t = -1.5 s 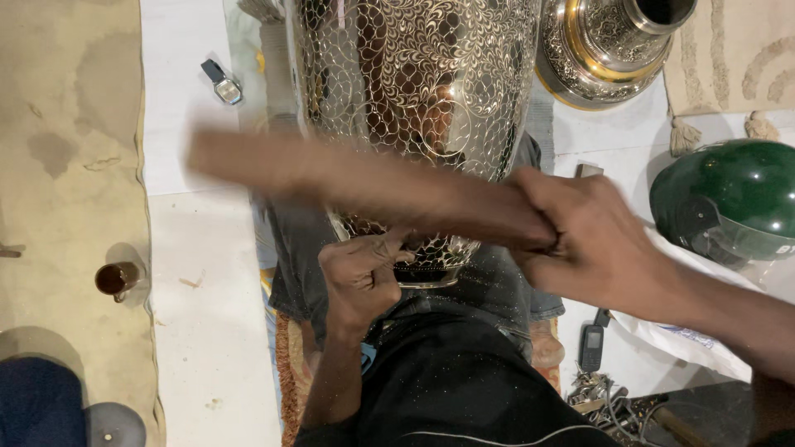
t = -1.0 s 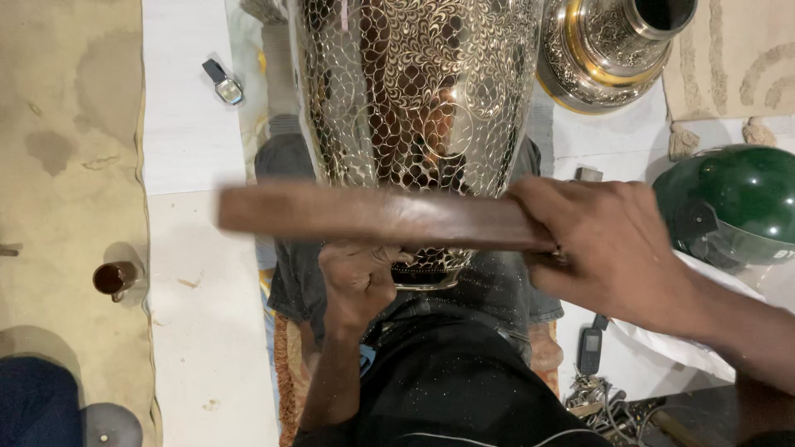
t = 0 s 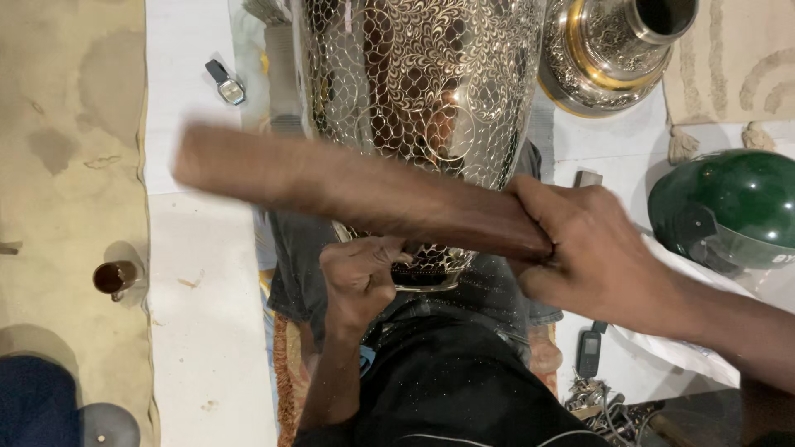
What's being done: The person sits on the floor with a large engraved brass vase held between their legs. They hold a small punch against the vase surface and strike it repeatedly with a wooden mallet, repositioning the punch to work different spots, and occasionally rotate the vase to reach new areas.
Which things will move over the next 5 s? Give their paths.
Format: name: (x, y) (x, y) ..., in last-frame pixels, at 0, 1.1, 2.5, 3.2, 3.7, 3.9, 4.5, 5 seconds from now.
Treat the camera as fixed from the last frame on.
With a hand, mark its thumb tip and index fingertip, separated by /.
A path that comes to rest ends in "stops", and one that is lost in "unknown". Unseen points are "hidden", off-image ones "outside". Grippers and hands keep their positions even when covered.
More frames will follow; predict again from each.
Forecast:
flat wooden mallet: (366, 192) (343, 148) (452, 128) (534, 219) (507, 227) (507, 224) (488, 205) (475, 171)
small dark metal punch: (407, 251) (407, 246) (309, 236) (245, 209) (443, 192) (438, 179) (443, 185) (454, 183)
large engraved brass vase: (420, 93) (420, 93) (420, 93) (420, 93) (418, 93) (423, 90) (415, 68) (407, 62)
left hand: (384, 249)/(408, 236) (375, 257)/(384, 272) (331, 226)/(322, 220) (277, 209)/(252, 183) (429, 202)/(451, 162) (455, 202)/(444, 161) (446, 187)/(447, 155) (437, 191)/(451, 159)
right hand: (529, 261)/(522, 215) (525, 252)/(514, 219) (502, 231)/(516, 207) (488, 266)/(497, 263) (477, 265)/(493, 265) (474, 263)/(488, 260) (503, 256)/(519, 244) (533, 240)/(536, 205)

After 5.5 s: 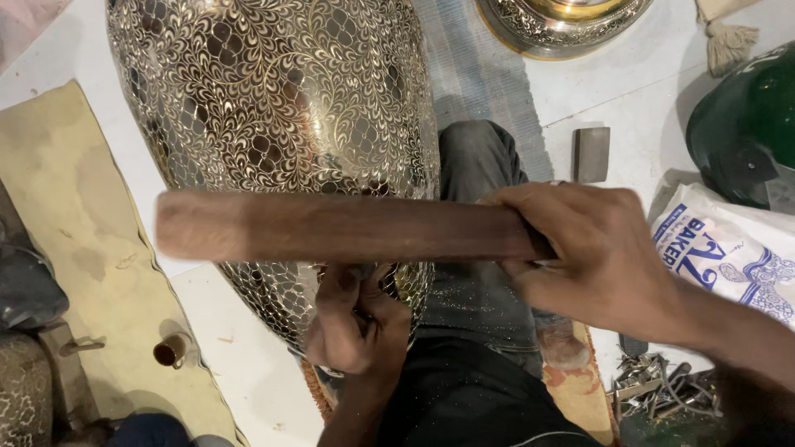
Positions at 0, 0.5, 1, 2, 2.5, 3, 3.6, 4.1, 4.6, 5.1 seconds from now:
flat wooden mallet: (360, 228) (299, 319) (283, 317) (287, 316) (271, 285) (336, 263) (326, 251) (305, 263) (265, 246) (280, 246)
left hand: (354, 276)/(345, 263) (370, 281)/(349, 255) (373, 280)/(361, 265) (364, 265)/(353, 265) (379, 269)/(355, 281) (343, 274)/(342, 271) (345, 266)/(339, 255) (337, 284)/(342, 269) (341, 272)/(349, 256) (348, 273)/(355, 244)
right hand: (523, 258)/(501, 198) (522, 287)/(505, 233) (520, 287)/(506, 239) (481, 287)/(477, 226) (503, 262)/(496, 224) (494, 244)/(502, 212) (500, 258)/(510, 213) (488, 258)/(487, 218) (493, 244)/(484, 221) (503, 232)/(491, 206)

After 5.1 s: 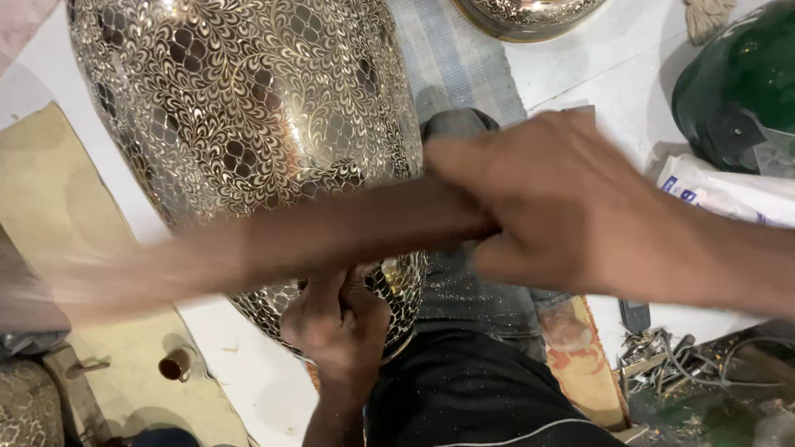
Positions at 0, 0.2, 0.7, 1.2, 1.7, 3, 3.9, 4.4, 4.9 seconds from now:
flat wooden mallet: (267, 251) (257, 205) (266, 153) (312, 225) (320, 226) (356, 201) (367, 217) (478, 164) (309, 275)
small dark metal punch: hidden (369, 255) (367, 239) hidden hidden (370, 247) (344, 282) (328, 304) (325, 322)
left hand: (341, 272)/(345, 243) (342, 268)/(348, 238) (344, 267)/(351, 222) (344, 271)/(358, 236) (357, 281)/(364, 235) (345, 285)/(357, 224) (359, 299)/(366, 232) (345, 297)/(326, 276) (332, 293)/(325, 287)
right hand: (491, 218)/(476, 193) (490, 217)/(481, 193) (500, 215)/(498, 195) (505, 216)/(485, 194) (487, 221)/(477, 189) (508, 219)/(502, 196) (523, 240)/(516, 215) (462, 277)/(468, 240) (514, 309)/(484, 234)

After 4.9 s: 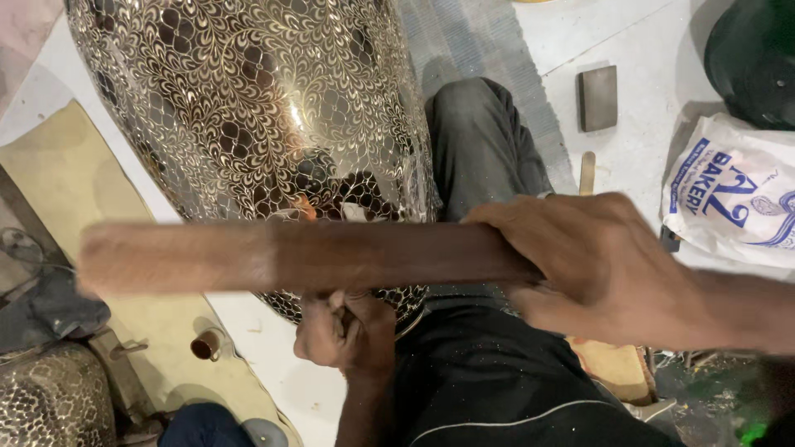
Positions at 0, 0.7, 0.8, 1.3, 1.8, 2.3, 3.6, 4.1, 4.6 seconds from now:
flat wooden mallet: (317, 256) (241, 323) (255, 301) (303, 275) (292, 295) (319, 169) (313, 200) (345, 134) (252, 142)
small dark metal punch: (338, 302) hidden hidden hidden hidden hidden hidden (348, 201) (363, 212)
left hand: (344, 273)/(337, 268) (377, 263)/(351, 247) (382, 277)/(362, 262) (367, 267)/(352, 257) (357, 264)/(353, 259) (346, 235)/(331, 202) (360, 244)/(353, 221) (361, 231)/(348, 188) (342, 231)/(336, 184)
right hand: (525, 284)/(493, 208) (476, 295)/(433, 243) (481, 272)/(468, 240) (499, 285)/(465, 236) (510, 285)/(481, 242) (517, 242)/(491, 203) (540, 229)/(516, 178) (535, 191)/(504, 136) (529, 203)/(507, 147)

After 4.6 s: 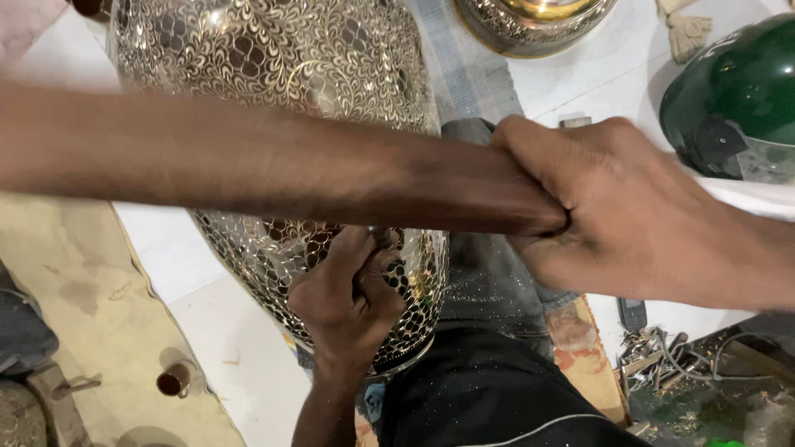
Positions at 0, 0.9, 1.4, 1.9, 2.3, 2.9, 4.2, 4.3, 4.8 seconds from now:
flat wooden mallet: (286, 165) (341, 102) (275, 80) (289, 86) (294, 120) (340, 79) (353, 112) (347, 174) (364, 134)
small dark metal punch: (383, 237) (376, 222) (372, 224) (374, 223) (376, 222) (378, 224) (385, 223) (385, 228) (395, 220)
large engraved brass vase: (286, 134) (295, 137) (296, 137) (296, 137) (296, 136) (297, 138) stops
left hand: (359, 255)/(359, 209) (343, 258)/(354, 201) (344, 255)/(355, 203) (347, 259)/(359, 204) (352, 267)/(364, 208) (351, 268)/(366, 210) (348, 263)/(371, 208) (356, 270)/(373, 215) (360, 268)/(380, 201)
right hand: (547, 233)/(529, 183) (498, 205)/(494, 162) (508, 191)/(495, 150) (511, 195)/(493, 153) (488, 174)/(476, 149) (497, 186)/(489, 158) (524, 211)/(513, 172) (513, 206)/(504, 169) (520, 203)/(515, 171)

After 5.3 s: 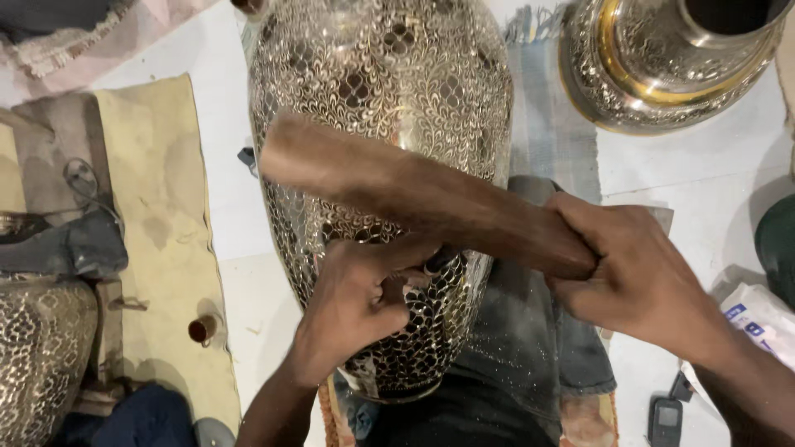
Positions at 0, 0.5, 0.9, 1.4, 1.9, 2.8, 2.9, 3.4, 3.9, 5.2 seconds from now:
flat wooden mallet: (429, 199) (572, 196) (564, 284) (557, 254) (535, 280) (536, 301) (521, 288) (529, 286) (645, 273) (583, 321)
small dark metal punch: (436, 261) (230, 250) (280, 296) (291, 303) (386, 293) (442, 334) (451, 337) (455, 345) (456, 339) (462, 341)
large engraved brass vase: (381, 155) (394, 161) (405, 166) (405, 166) (395, 181) (385, 205) stops
left hand: (416, 290)/(438, 235) (243, 268)/(219, 232) (291, 282)/(272, 276) (316, 307)/(292, 280) (397, 308)/(388, 279) (405, 338)/(436, 316) (409, 349)/(443, 323) (434, 352)/(455, 327) (411, 352)/(453, 320) (415, 346)/(459, 326)
right hand: (558, 276)/(558, 242) (519, 285)/(532, 274) (530, 336)/(538, 319) (506, 334)/(524, 321) (498, 353)/(513, 340) (501, 351)/(514, 345) (503, 353)/(519, 343) (523, 359)/(544, 353) (555, 367)/(576, 379) (530, 362)/(556, 387)

